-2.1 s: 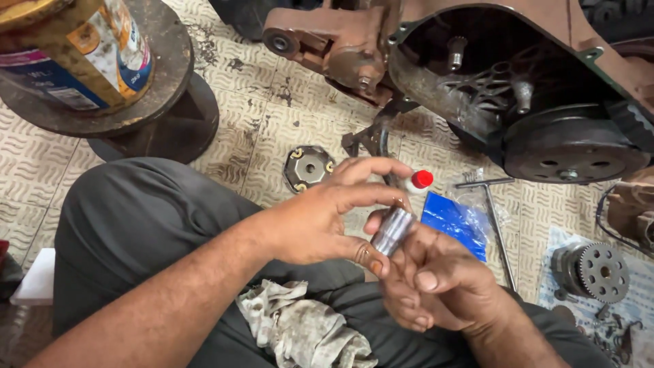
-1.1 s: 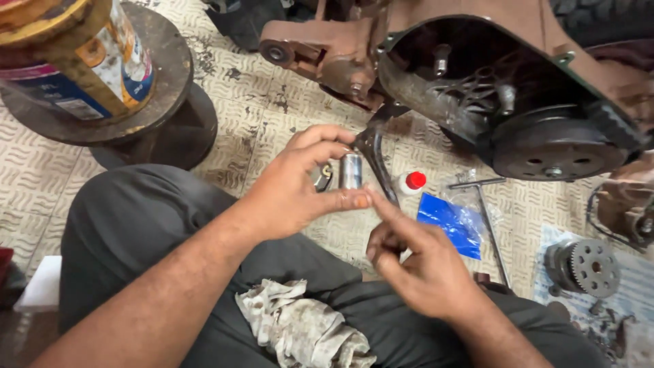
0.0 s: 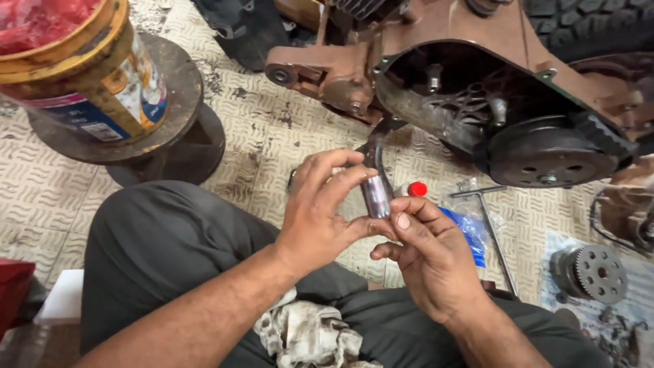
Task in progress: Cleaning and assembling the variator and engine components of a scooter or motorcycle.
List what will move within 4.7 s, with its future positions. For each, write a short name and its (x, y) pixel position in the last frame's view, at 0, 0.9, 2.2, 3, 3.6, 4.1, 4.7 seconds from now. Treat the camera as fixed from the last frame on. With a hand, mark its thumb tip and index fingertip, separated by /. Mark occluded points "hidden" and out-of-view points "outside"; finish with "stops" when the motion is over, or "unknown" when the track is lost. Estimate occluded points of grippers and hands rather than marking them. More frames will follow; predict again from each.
shiny metal bushing sleeve: (376, 196) (439, 177) (351, 201) (346, 202) (358, 207) (361, 203) (361, 210)
round metal variator pulley: (293, 181) (322, 183) (323, 192) (314, 189) (321, 185) (322, 181) (325, 186)
left hand: (383, 226)/(370, 172) (335, 219)/(322, 172) (326, 204)/(334, 194) (326, 203)/(334, 186) (333, 209)/(333, 170) (336, 209)/(336, 167) (336, 213)/(338, 168)
right hand: (405, 216)/(393, 208) (460, 188)/(452, 183) (357, 218)/(366, 197) (348, 220)/(357, 198) (356, 225)/(369, 209) (360, 219)/(373, 207) (362, 223)/(373, 211)

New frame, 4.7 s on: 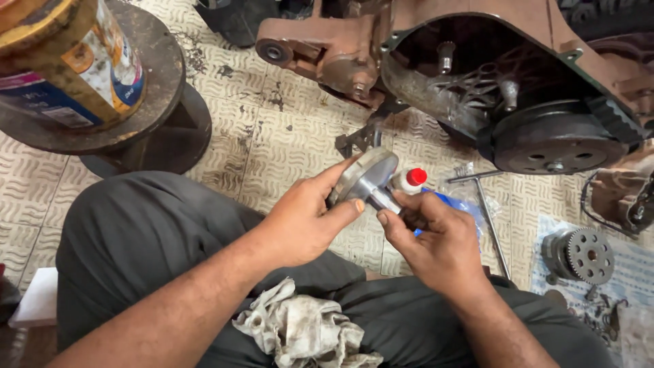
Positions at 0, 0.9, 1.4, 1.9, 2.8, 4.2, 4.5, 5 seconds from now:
shiny metal bushing sleeve: (383, 201) (386, 191) (384, 192) (392, 204) (366, 181) hidden (327, 170) (366, 256)
round metal variator pulley: (364, 179) (371, 179) (373, 177) (388, 183) (358, 165) (358, 156) (334, 167) (377, 271)
dirty white rag: (301, 327) (301, 327) (301, 327) (301, 327) (366, 274) (398, 176) (355, 265) (340, 171)
left hand: (360, 206)/(361, 155) (367, 214)/(367, 153) (365, 214)/(364, 154) (376, 221)/(375, 150) (333, 162)/(346, 142) (332, 169)/(347, 152) (277, 135)/(312, 138) (372, 208)/(391, 228)
right hand: (385, 216)/(396, 203) (379, 209)/(389, 202) (377, 211)/(389, 197) (399, 206)/(404, 200) (391, 304)/(394, 276) (383, 191)/(402, 181) (383, 240)/(381, 223) (367, 200)/(359, 184)

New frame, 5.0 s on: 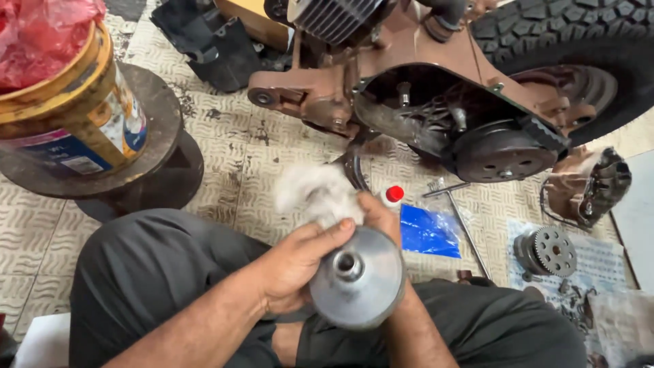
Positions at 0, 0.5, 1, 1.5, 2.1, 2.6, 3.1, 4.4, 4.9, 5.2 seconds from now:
shiny metal bushing sleeve: (347, 265) (339, 226) (347, 227) (355, 229) (352, 237) (349, 245) (325, 221) (323, 283) (291, 234) (289, 230)
round metal variator pulley: (358, 277) (328, 233) (332, 194) (343, 233) (341, 239) (338, 245) (323, 221) (334, 280) (308, 234) (269, 213)
dirty white rag: (320, 194) (350, 202) (355, 221) (377, 250) (352, 208) (390, 210) (374, 299) (386, 319) (343, 339) (314, 352)
left hand: (349, 222)/(366, 239) (324, 196)/(339, 200) (311, 204)/(319, 180) (324, 200)/(340, 196) (308, 195)/(330, 195) (298, 193)/(336, 201) (318, 194)/(320, 182) (348, 241)/(333, 248) (292, 178)/(304, 200) (287, 186)/(307, 202)
right hand: (345, 218)/(338, 205) (343, 246)/(346, 214) (320, 262)/(330, 231) (369, 241)/(370, 220) (301, 263)/(322, 219) (374, 252)/(368, 233) (359, 257)/(359, 255) (396, 255)/(335, 250) unknown

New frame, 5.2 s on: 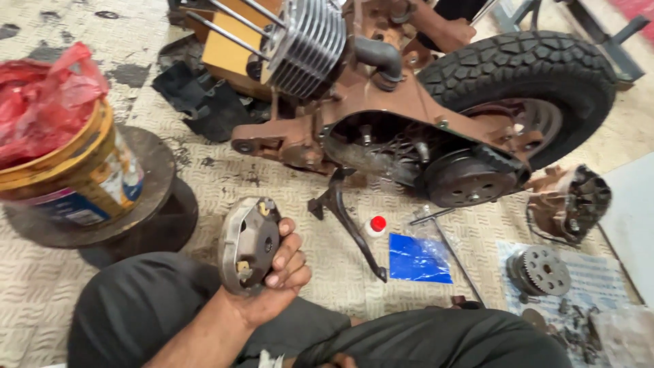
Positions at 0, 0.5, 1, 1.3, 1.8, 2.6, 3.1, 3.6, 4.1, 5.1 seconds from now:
shiny metal bushing sleeve: (272, 259) (269, 253) (319, 248) (358, 184) (359, 156) (361, 152) (363, 148) (363, 144) (361, 139) (358, 131)
round metal variator pulley: (250, 245) (288, 247) (321, 230) (362, 166) (358, 140) (359, 138) (359, 134) (360, 128) (357, 126) (355, 121)
left hand: (266, 220)/(285, 232) (245, 210)/(275, 219) (314, 214)/(297, 208) (367, 164)/(348, 139) (342, 159)/(352, 178) (347, 144)/(370, 161) (353, 138)/(364, 159) (352, 135)/(366, 155) (351, 131)/(361, 152) (346, 125)/(369, 150)

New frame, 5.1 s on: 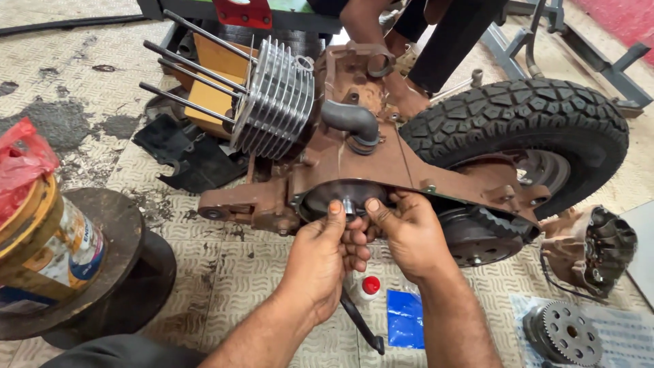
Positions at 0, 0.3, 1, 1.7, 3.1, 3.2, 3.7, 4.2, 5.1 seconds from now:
left hand: (335, 204)/(361, 227) (334, 201)/(359, 223) (333, 196)/(356, 215) (330, 193)/(351, 215) (338, 192)/(351, 209) (337, 192)/(352, 209) (346, 192)/(347, 210) (331, 192)/(345, 212) (253, 128)/(250, 141)
right hand: (367, 202)/(362, 196) (365, 201)/(362, 191) (362, 197)/(358, 198) (360, 194)/(358, 190) (363, 193)/(359, 184) (362, 193)/(359, 179) (361, 195)/(362, 187) (367, 191)/(362, 199) (358, 186)/(358, 181)

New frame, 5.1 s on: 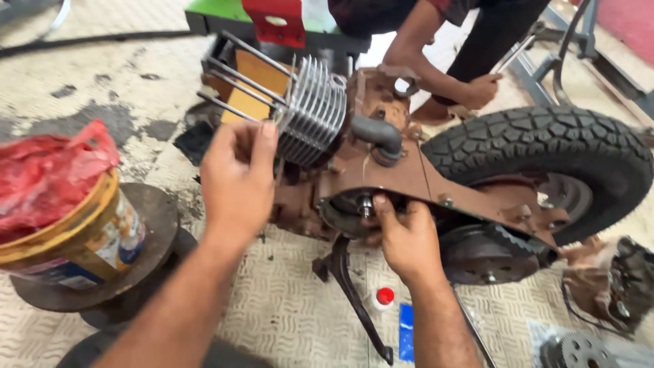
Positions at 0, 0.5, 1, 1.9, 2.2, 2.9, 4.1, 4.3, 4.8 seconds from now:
left hand: (286, 137)/(282, 149) (332, 130)/(295, 86) (331, 132)/(294, 87) (329, 134)/(293, 88) stops
right hand: (381, 197)/(381, 192) (371, 202)/(368, 197) (376, 197)/(373, 190) (371, 197)/(379, 197) (369, 201)/(374, 198) (364, 199)/(375, 201) (357, 197)/(364, 205) (357, 195)/(366, 202) (355, 198)/(373, 199)

